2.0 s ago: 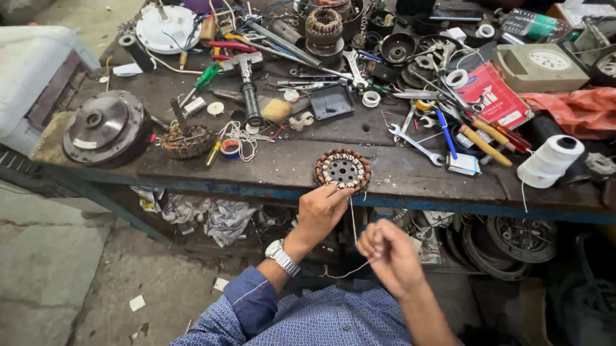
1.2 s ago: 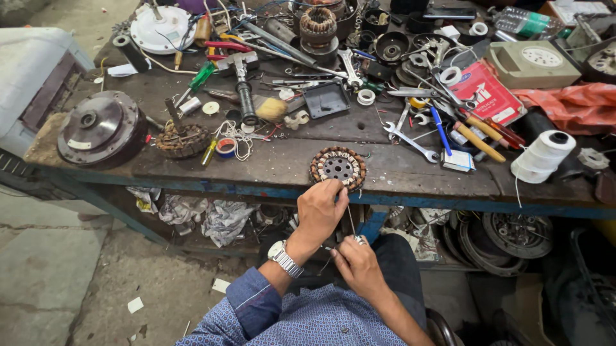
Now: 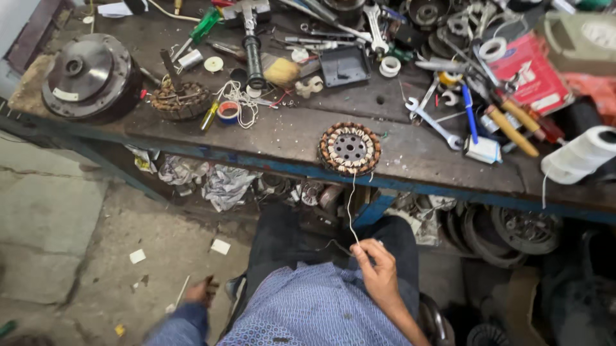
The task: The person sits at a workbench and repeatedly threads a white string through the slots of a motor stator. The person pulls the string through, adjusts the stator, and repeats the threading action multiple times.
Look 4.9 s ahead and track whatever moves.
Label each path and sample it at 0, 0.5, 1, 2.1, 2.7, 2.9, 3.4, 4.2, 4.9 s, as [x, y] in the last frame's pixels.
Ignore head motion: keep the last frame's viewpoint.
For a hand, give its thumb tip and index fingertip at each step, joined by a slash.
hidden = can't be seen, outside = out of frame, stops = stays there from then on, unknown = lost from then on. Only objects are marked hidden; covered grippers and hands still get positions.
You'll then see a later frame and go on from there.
white string: [350, 216] [343, 214] [351, 215] [372, 238] [340, 237] [344, 237] [356, 250] [355, 238] [375, 236]
left hand: [234, 264]/[234, 271] [246, 236]/[240, 236] [304, 207]/[302, 202] [334, 235]/[327, 237] [357, 263]/[352, 262] [322, 232]/[311, 247] [330, 239]/[331, 236] [356, 236]/[357, 233] [367, 224]/[368, 227]
right hand: [357, 245]/[355, 247] [336, 248]/[334, 250] [347, 248]/[343, 248] [456, 250]/[461, 250] [363, 256]/[364, 256] [390, 253]/[391, 252] [437, 258]/[437, 264] [366, 246]/[359, 240] [384, 228]/[387, 224]

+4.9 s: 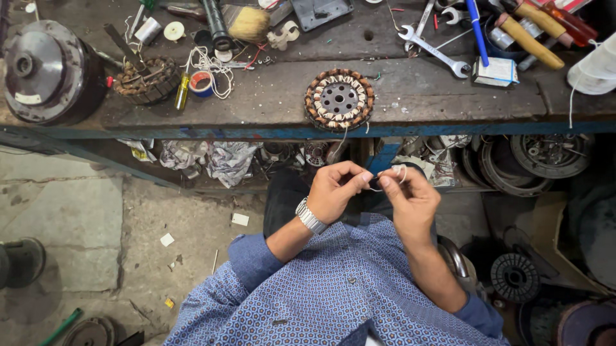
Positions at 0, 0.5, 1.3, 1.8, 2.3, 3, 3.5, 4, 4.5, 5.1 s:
white string: [377, 187] [367, 186] [352, 179] [351, 171] [346, 167] [351, 153] [356, 157] [343, 199] [356, 147] [349, 165]
left hand: [367, 176]/[368, 179] [348, 138]/[346, 131] [342, 127]/[347, 121] [342, 130]/[344, 121] [347, 130]/[340, 119] [343, 130]/[337, 121] [338, 131]/[337, 120] [345, 131]/[338, 120] [341, 118]/[336, 119] [340, 121]/[334, 122]
right hand: [386, 177]/[389, 173] [400, 156]/[404, 152] [378, 126]/[380, 123] [368, 132]/[370, 129] [363, 126]/[367, 122] [358, 141]/[358, 136] [361, 142]/[362, 138] [378, 108]/[375, 102] [356, 126]/[354, 122] [353, 148]/[353, 136]

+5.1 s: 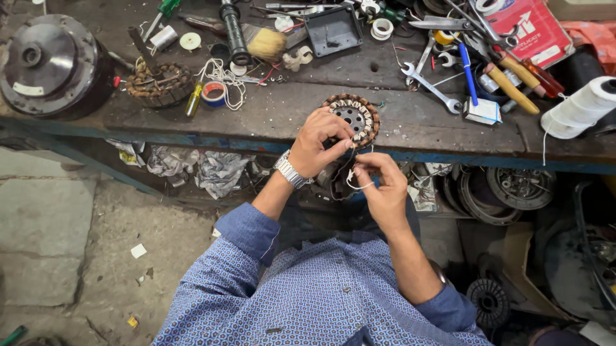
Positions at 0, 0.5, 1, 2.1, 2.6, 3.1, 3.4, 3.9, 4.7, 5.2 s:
white string: [354, 184] [357, 186] [350, 196] [359, 172] [355, 218] [354, 162] [353, 183] [334, 205] [347, 204] [334, 192]
left hand: [350, 143]/[344, 143] [349, 146]/[343, 146] [348, 147]/[345, 142] [349, 141]/[345, 138] [349, 141]/[345, 138] [350, 142]/[345, 139] [350, 144]/[344, 140] [352, 146]/[347, 141] [347, 221]/[345, 220] [349, 230]/[350, 229]
right hand: [358, 169]/[360, 157] [359, 164]/[362, 156] [391, 136]/[391, 128] [393, 210]/[382, 215] [408, 91]/[394, 80] [376, 146]/[361, 147] [363, 178]/[352, 180] [344, 232]/[340, 231] [356, 222]/[353, 218] [357, 225]/[355, 223]

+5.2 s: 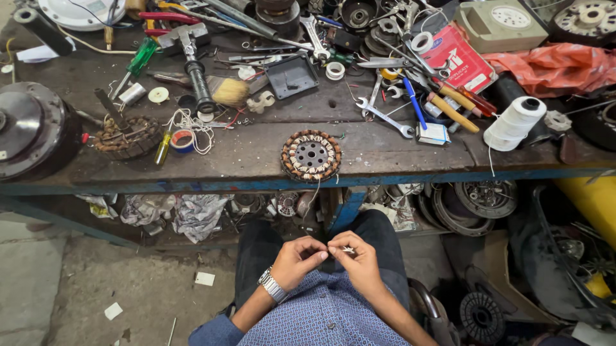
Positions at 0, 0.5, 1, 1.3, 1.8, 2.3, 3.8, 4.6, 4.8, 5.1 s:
white string: [308, 219] [308, 219] [312, 219] [322, 246] [336, 225] [313, 232] [313, 201] [312, 224] [314, 227] [315, 230]
left hand: [325, 254]/[326, 253] [311, 243]/[313, 242] [309, 238]/[310, 241] [314, 217]/[309, 219] [318, 171]/[307, 155] [316, 174]/[305, 157] [315, 174]/[305, 161] [313, 174]/[311, 165] stops
right hand: [332, 249]/[331, 247] [327, 250]/[325, 249] [322, 260]/[320, 257] [344, 240]/[342, 235] [347, 204]/[345, 200] [339, 198]/[337, 196] [327, 193]/[331, 195] stops

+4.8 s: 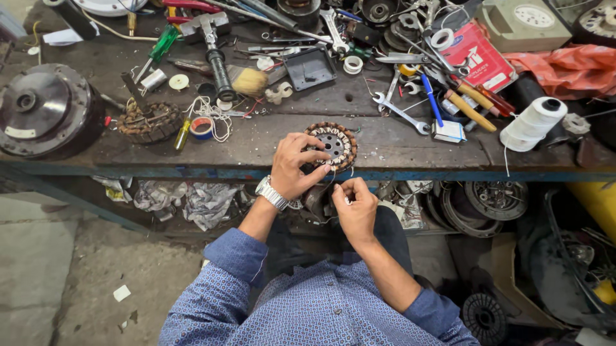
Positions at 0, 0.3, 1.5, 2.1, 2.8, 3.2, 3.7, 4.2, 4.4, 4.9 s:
white string: [325, 219] [326, 223] [336, 198] [338, 208] [332, 237] [334, 232] [332, 232] [331, 222] [339, 223] [308, 207]
left hand: [328, 166]/[326, 159] [328, 168]/[326, 160] [331, 173]/[330, 166] [328, 181]/[328, 170] [335, 211]/[335, 209] [329, 212]/[330, 215] [329, 202]/[330, 208] [293, 163]/[288, 166] [286, 141]/[281, 142] [270, 141]/[260, 137]
right hand: [336, 185]/[342, 192] [338, 185]/[345, 192] [336, 185]/[344, 190] [343, 191]/[347, 192] [346, 212]/[349, 209] [347, 216]/[347, 214] [342, 219]/[343, 218] [352, 219]/[352, 220] [357, 217]/[356, 214] [339, 174]/[340, 173]

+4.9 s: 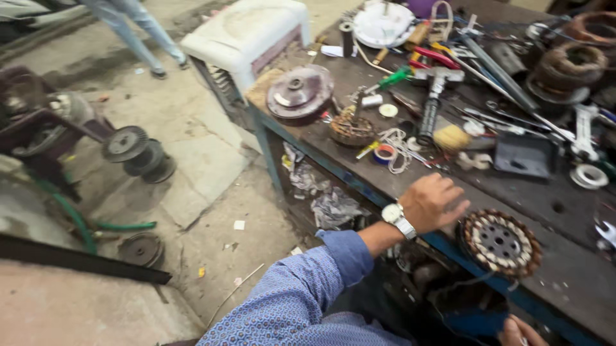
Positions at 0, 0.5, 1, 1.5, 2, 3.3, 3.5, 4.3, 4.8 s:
white string: [452, 286] [452, 277] [504, 300] [475, 288] [489, 287] [491, 290] [493, 293] [476, 317] [484, 325]
left hand: [468, 204]/[458, 195] [462, 200]/[445, 199] [471, 193]/[454, 193] [481, 207]/[465, 209] [483, 204]/[468, 207] stops
right hand: [516, 281]/[518, 280] [513, 264]/[514, 265] [527, 296]/[529, 298] [514, 305]/[515, 311] [513, 309]/[513, 315] [518, 301]/[521, 306] [519, 305]/[521, 313] [506, 308]/[500, 314] [525, 312]/[520, 303]

